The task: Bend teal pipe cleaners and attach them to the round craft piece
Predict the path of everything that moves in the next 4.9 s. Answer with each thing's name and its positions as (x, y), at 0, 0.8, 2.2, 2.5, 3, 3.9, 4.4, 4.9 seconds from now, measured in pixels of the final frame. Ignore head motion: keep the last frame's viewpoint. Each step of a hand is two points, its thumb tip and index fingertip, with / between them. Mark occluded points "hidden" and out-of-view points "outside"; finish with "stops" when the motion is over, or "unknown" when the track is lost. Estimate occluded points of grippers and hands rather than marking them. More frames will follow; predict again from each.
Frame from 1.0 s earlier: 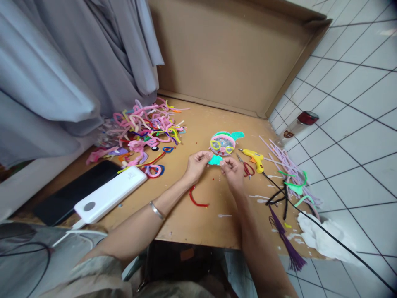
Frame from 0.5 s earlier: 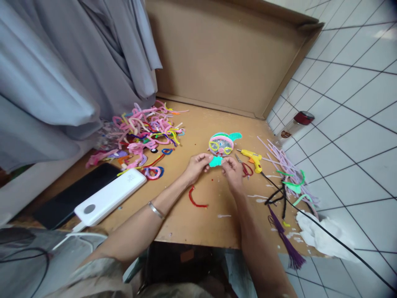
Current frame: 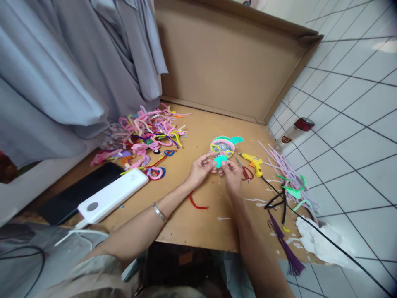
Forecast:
small teal pipe cleaner piece: (220, 161) (220, 162) (219, 167) (218, 169) stops
left hand: (219, 163)/(217, 155) (221, 167)/(222, 154) (220, 164)/(220, 162) (221, 165)/(220, 164) (220, 165)/(217, 169) (218, 162)/(213, 166) (214, 157)/(214, 164) (218, 162)/(214, 167)
right hand: (222, 161)/(220, 165) (221, 161)/(220, 168) (222, 163)/(221, 165) (221, 164)/(220, 166) (220, 165)/(219, 169) (220, 163)/(219, 171) (222, 162)/(221, 169) (220, 164)/(220, 173)

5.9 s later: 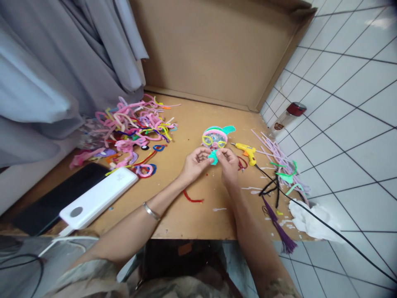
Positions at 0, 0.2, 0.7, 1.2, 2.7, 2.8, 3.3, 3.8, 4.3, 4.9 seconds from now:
left hand: (217, 161)/(210, 154) (217, 161)/(211, 154) (217, 161)/(212, 156) (214, 156)/(211, 158) (213, 154)/(213, 161) (213, 154)/(213, 162) (214, 155)/(215, 162) (216, 158)/(216, 163) (214, 157)/(214, 160) (213, 156)/(212, 159)
right hand: (217, 151)/(217, 153) (215, 152)/(217, 155) (215, 152)/(216, 155) (216, 151)/(216, 154) (210, 154)/(213, 162) stops

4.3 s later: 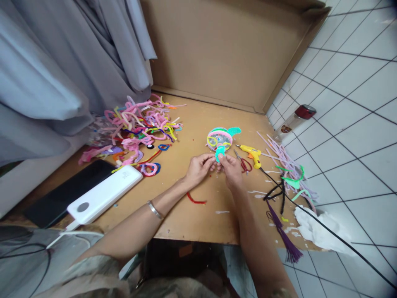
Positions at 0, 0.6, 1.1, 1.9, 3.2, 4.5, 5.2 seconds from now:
left hand: (218, 158)/(218, 162) (217, 157)/(216, 160) (216, 155)/(215, 160) (216, 156)/(215, 162) (216, 156)/(217, 160) (215, 156)/(217, 149) (216, 156)/(219, 148)

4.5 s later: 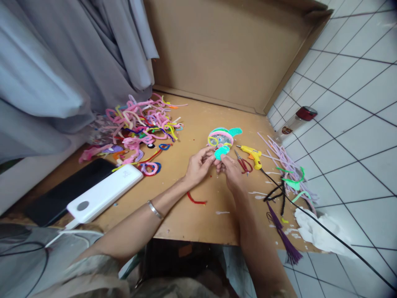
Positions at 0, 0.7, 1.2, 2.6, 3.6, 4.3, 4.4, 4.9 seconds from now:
small teal pipe cleaner piece: (221, 152) (217, 154) (217, 156) (215, 160) (215, 162) (212, 161) (213, 161) (215, 163)
right hand: (219, 154)/(217, 165) (222, 153)/(222, 157) (220, 155)/(222, 156) (221, 155)/(217, 158) (218, 157)/(218, 160) (216, 158)/(217, 161) (216, 158)/(217, 161) (219, 160)/(220, 162)

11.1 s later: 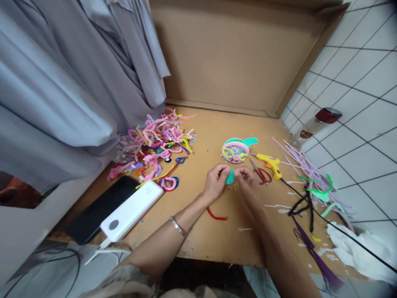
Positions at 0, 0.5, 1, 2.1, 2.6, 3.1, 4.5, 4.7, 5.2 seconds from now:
small teal pipe cleaner piece: (230, 177) (229, 179) (229, 177) (223, 154) (230, 156) (234, 155) (236, 165) (236, 164) (232, 154)
left hand: (230, 168)/(229, 174) (229, 170)/(229, 175) (231, 168)/(228, 174) (220, 146)/(221, 149) (226, 153)/(224, 152) (232, 158)/(228, 155) (238, 161)/(234, 170) (238, 161)/(235, 168) (229, 153)/(229, 160)
right hand: (234, 172)/(236, 176) (231, 171)/(232, 177) (232, 170)/(234, 176) (256, 156)/(251, 153) (240, 162)/(235, 158) (238, 162)/(235, 161) (240, 159)/(237, 162) (240, 159)/(237, 162) (239, 159)/(240, 152)

